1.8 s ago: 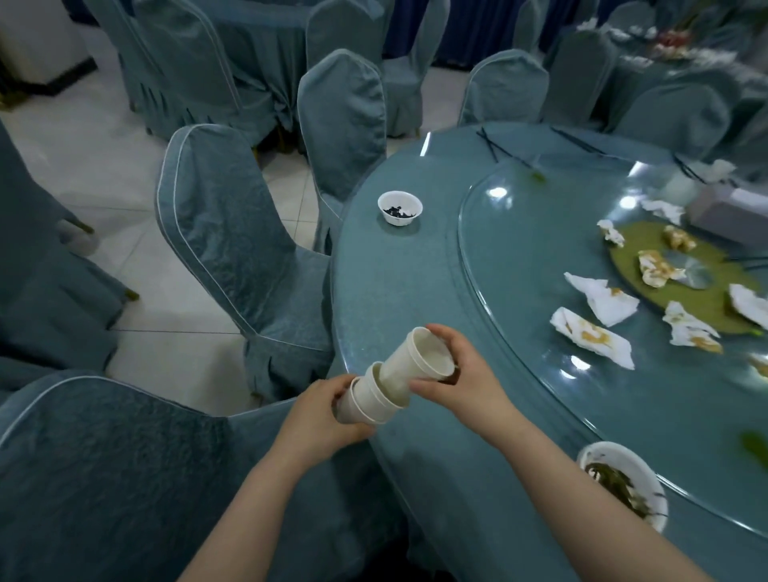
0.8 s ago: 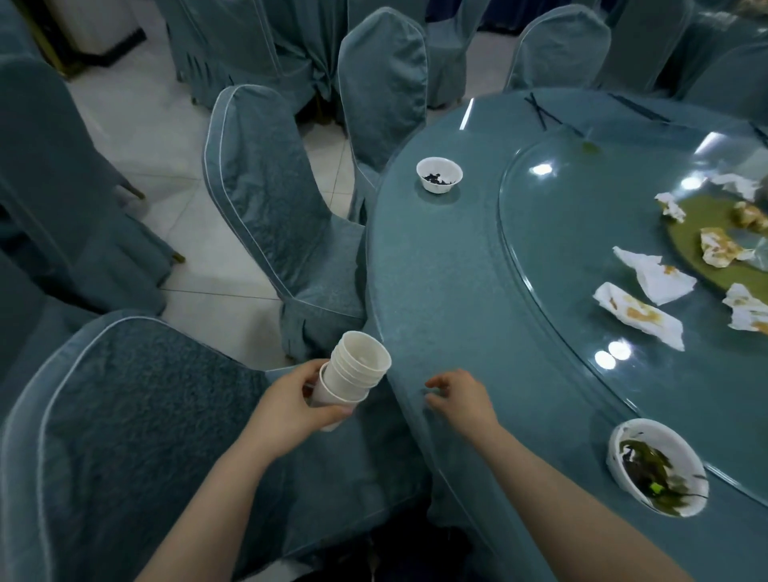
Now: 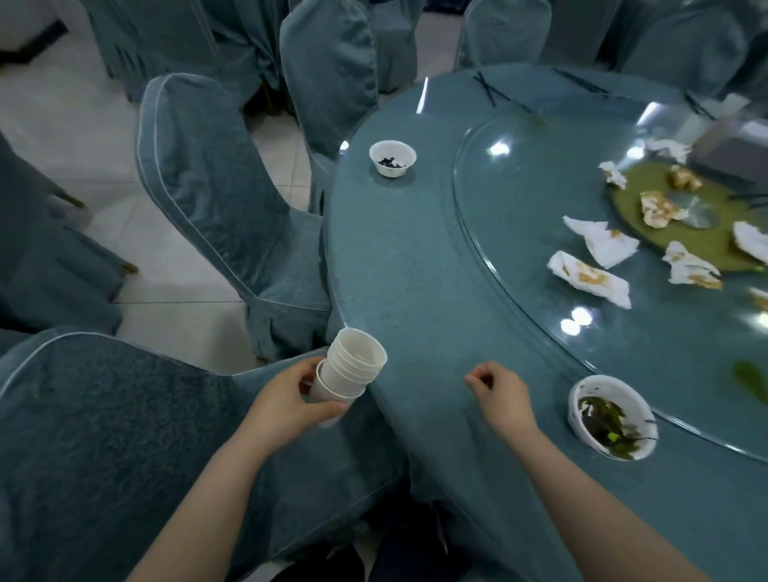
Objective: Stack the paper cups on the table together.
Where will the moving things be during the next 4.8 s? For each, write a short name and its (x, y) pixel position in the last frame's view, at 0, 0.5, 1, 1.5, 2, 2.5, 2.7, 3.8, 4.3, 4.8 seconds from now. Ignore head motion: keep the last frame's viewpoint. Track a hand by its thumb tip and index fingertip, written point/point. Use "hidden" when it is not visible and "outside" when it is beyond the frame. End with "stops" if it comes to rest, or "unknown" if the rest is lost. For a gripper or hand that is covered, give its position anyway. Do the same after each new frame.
stack of white paper cups: (344, 371) (468, 372) (449, 395) (231, 456) hidden outside outside outside outside outside
white bowl with green leftovers: (613, 418) (615, 418) (585, 412) (420, 400) outside outside outside (182, 69) (257, 42) (307, 48)
left hand: (345, 410)/(337, 365) (466, 410)/(458, 367) (457, 433)/(440, 389) (266, 510)/(224, 453) unknown
right hand: (467, 379)/(469, 382) (635, 427)/(639, 419) (611, 432)/(602, 426) (445, 402)/(437, 401) (23, 514)/(5, 532) (10, 346)/outside outside (197, 88)/(188, 92) (258, 56)/(253, 59) (302, 59)/(297, 60)

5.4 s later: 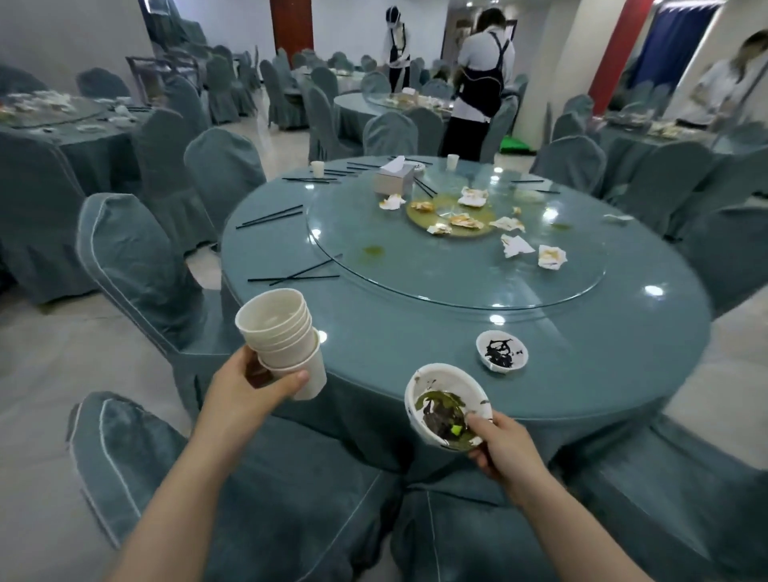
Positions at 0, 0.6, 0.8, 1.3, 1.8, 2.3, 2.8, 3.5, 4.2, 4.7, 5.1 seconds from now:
stack of white paper cups: (283, 342) (363, 296) (388, 289) (380, 283) (259, 297) outside outside outside (28, 89) (108, 91) (166, 86)
white bowl with green leftovers: (448, 406) (505, 351) (507, 342) (499, 354) (397, 337) (139, 318) outside (25, 172) (127, 133) (165, 121) (196, 115)
white bowl with dark scraps: (502, 352) (498, 355) (497, 357) (495, 360) (392, 346) (147, 333) outside (36, 187) (131, 143) (166, 128) (195, 119)
left hand: (306, 377)/(290, 350) (371, 324)/(369, 303) (395, 315)/(394, 296) (392, 301)/(383, 294) (273, 324)/(263, 302) outside outside outside (35, 106)/(31, 94) (111, 101)/(111, 93) (165, 95)/(167, 88)
right hand: (468, 417)/(462, 427) (518, 365)/(512, 369) (521, 353)/(517, 353) (514, 369)/(508, 366) (413, 344)/(406, 345) (157, 324)/(148, 329) outside (32, 173)/(32, 179) (130, 134)/(129, 140) (166, 121)/(165, 126) (196, 115)/(195, 119)

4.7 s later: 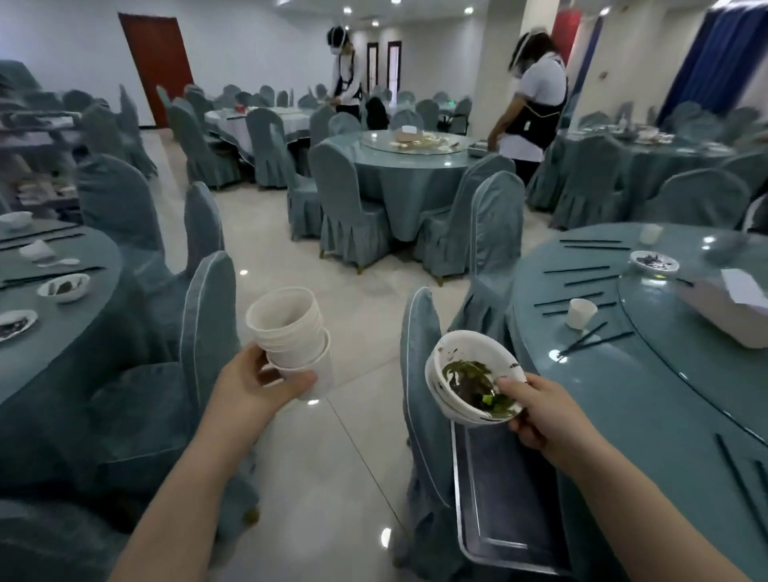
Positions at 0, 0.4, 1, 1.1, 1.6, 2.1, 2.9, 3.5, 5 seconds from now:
stack of white paper cups: (292, 340) (337, 239) (431, 200) (439, 199) (457, 185) (524, 191) (601, 200) (653, 203) (642, 216)
white bowl with green leftovers: (476, 376) (464, 309) (499, 262) (501, 258) (498, 252) (553, 257) (614, 251) (660, 267) (660, 266)
white bowl with dark scraps: (469, 388) (452, 311) (489, 260) (491, 257) (491, 252) (548, 259) hidden hidden hidden
white paper cup: (650, 234) (650, 234) (650, 234) (650, 234) (650, 234) (650, 234) (650, 234) (650, 234) (632, 231)
left hand: (315, 375)/(301, 344) (343, 265)/(341, 245) (429, 217)/(431, 204) (436, 214)/(439, 202) (452, 195)/(456, 185) (518, 199)/(524, 190) (591, 206)/(601, 197) (650, 213)/(658, 205) (635, 220)/(645, 210)
right hand: (495, 380)/(490, 393) (474, 308)/(469, 318) (513, 258)/(500, 265) (514, 255)/(501, 261) (505, 251)/(498, 255) (560, 262)/(550, 263) (614, 259)/(607, 259) (659, 275)/(654, 274) (626, 270)/(626, 269)

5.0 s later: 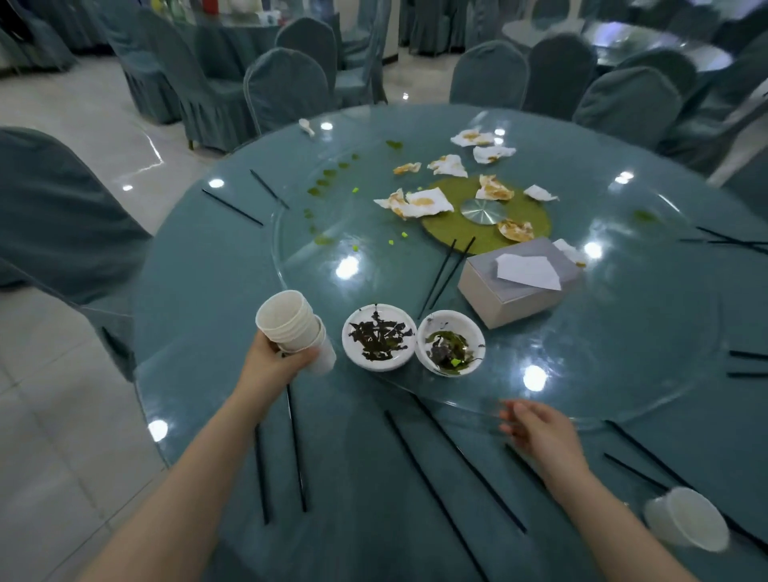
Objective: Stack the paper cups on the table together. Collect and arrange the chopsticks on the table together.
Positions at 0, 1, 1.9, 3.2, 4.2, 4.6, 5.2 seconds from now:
stack of white paper cups: (295, 330) (493, 368) (544, 337) stops
white paper cup: (686, 520) (677, 513) (623, 319) (530, 321) hidden hidden hidden
black chopsticks: (662, 478) (662, 478) (662, 478) (690, 516) (564, 546) (467, 495) (442, 496)
pair of black chopsticks: (523, 463) (523, 463) (523, 463) (523, 463) (553, 538) hidden hidden
pair of black chopsticks: (454, 480) (454, 480) (454, 480) (454, 480) (454, 480) (427, 462) hidden
pair of black chopsticks: (280, 456) (280, 456) (280, 456) (280, 456) (275, 429) (314, 444) (327, 440)
left hand: (316, 349)/(300, 322) (509, 399)/(490, 350) (566, 362)/(540, 325) (433, 451)/(439, 435) (290, 477)/(263, 443) (353, 513)/(329, 459) (322, 481)/(330, 442)
right hand: (515, 409)/(503, 407) (663, 529)/(696, 487) (631, 328)/(648, 282) (654, 495)/(650, 481) (508, 519)/(556, 489) (413, 493)/(463, 452) (432, 503)/(445, 475)

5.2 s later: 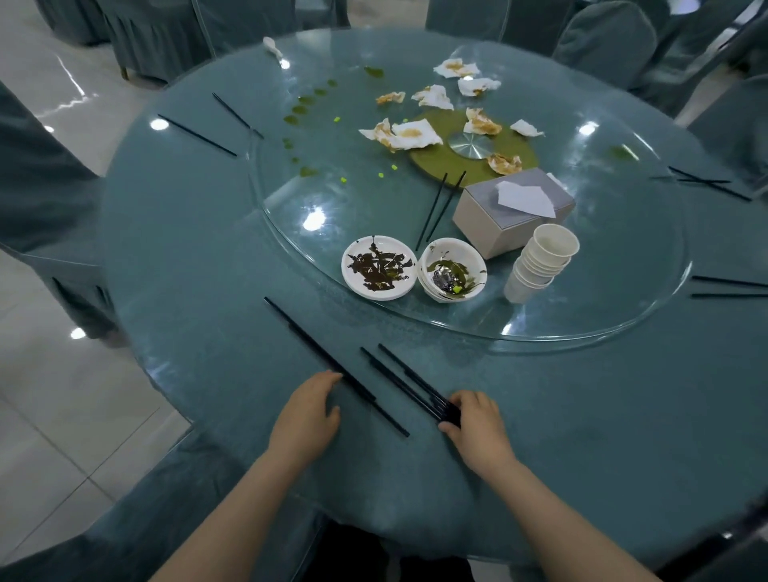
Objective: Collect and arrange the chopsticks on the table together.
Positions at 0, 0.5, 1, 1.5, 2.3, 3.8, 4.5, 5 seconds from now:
black chopsticks: (446, 410) (453, 409) (473, 403) (479, 402) (474, 413) (490, 433) (430, 401) (348, 370)
pair of black chopsticks: (336, 366) (334, 365) (376, 398) (412, 409) (430, 405) hidden hidden hidden
left hand: (335, 403)/(339, 368) (327, 366)/(334, 328) (376, 392)/(387, 387) (400, 395)/(373, 340) (444, 428)/(458, 378) (448, 436)/(453, 419) (407, 399)/(405, 384) (392, 363)/(380, 352)
right hand: (439, 416)/(449, 393) (443, 417)/(452, 401) (447, 394)/(450, 390) (491, 423)/(496, 401) (490, 438)/(482, 401) (505, 436)/(505, 423) (559, 380)/(531, 398) (479, 309)/(437, 324)

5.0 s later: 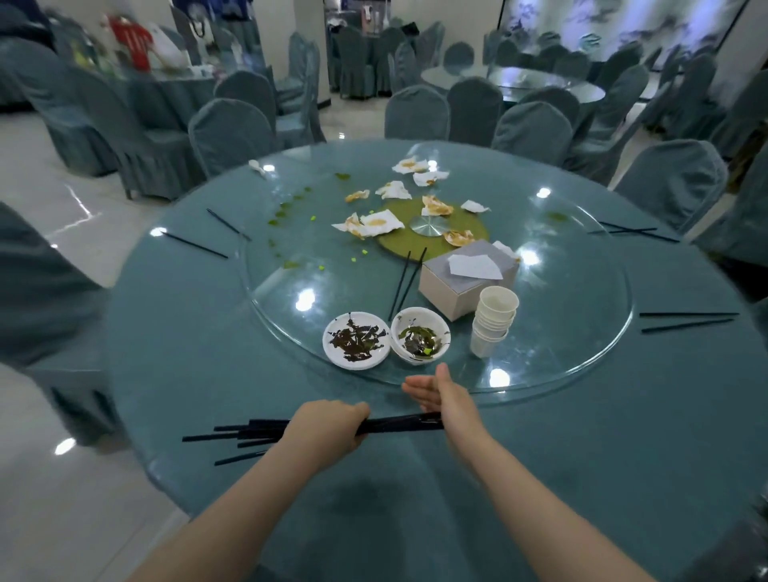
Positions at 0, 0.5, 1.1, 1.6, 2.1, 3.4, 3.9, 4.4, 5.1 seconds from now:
black chopsticks: (322, 430) (293, 402) (269, 333) (279, 325) (259, 354) (446, 416) (725, 493) outside outside
pair of black chopsticks: (407, 282) (407, 282) (407, 277) (377, 279) (358, 267) (440, 385) hidden hidden hidden
left hand: (368, 423)/(357, 415) (343, 375)/(338, 370) (308, 309)/(304, 309) (302, 311)/(300, 314) (274, 317)/(271, 326) (430, 378)/(446, 376) (697, 440)/(712, 458) outside outside
right hand: (437, 365)/(404, 382) (403, 322)/(387, 336) (391, 289)/(401, 289) (393, 299)/(397, 290) (380, 287)/(384, 291) (499, 418)/(483, 425) outside outside outside

